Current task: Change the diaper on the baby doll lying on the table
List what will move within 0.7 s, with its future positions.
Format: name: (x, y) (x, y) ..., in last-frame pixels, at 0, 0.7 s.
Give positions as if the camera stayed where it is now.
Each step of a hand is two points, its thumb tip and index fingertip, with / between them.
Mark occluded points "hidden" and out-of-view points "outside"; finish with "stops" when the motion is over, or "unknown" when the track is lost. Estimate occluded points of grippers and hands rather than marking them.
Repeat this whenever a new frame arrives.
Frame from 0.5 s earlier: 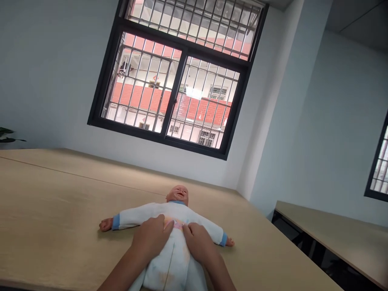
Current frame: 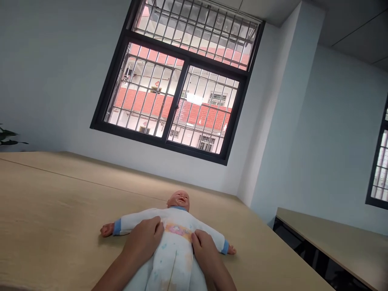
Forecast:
left hand: (161, 223)/(158, 235) (135, 232)/(135, 245)

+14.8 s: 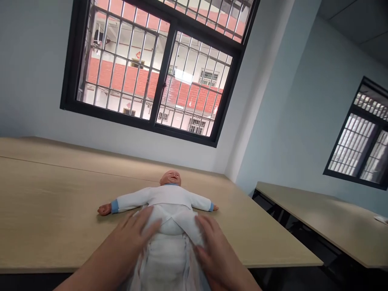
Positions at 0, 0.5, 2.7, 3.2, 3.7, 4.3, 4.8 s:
white patterned diaper: (167, 252) (167, 252) (168, 218) (169, 220) (168, 218) (171, 214) (168, 214)
left hand: (140, 243)/(160, 225) (143, 256)/(159, 244) (184, 213)/(192, 210) (186, 213)/(192, 208) (185, 213)/(192, 207) (193, 211)/(194, 211) (191, 211)/(192, 206)
right hand: (201, 247)/(192, 220) (200, 273)/(186, 251) (194, 207)/(193, 210) unknown

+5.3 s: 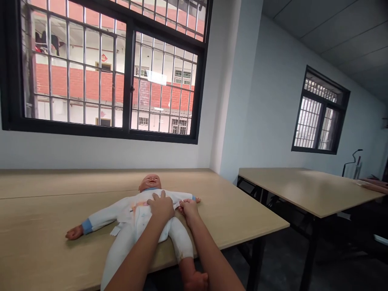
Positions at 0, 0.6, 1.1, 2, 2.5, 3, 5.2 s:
white patterned diaper: (150, 218) (149, 220) (147, 225) (146, 226) (145, 228) (147, 230) (138, 219)
left hand: (170, 209)/(170, 204) (172, 209)/(171, 201) (168, 211)/(165, 195) (128, 256)/(122, 232) (117, 278)/(124, 239) (113, 227)/(110, 231) (126, 206)/(130, 202)
right hand: (179, 200)/(181, 203) (170, 202)/(172, 203) (176, 196)/(174, 198) (132, 202)/(135, 198) (125, 211)/(130, 208) (122, 216)/(126, 212) unknown

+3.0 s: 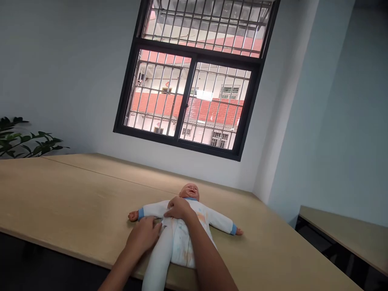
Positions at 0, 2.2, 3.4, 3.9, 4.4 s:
white patterned diaper: (184, 239) (179, 224) (186, 229) (190, 229) (190, 231)
left hand: (159, 223)/(156, 225) (171, 207)/(174, 204) (185, 217)/(183, 196) (185, 227)/(191, 210) (181, 240)/(188, 220)

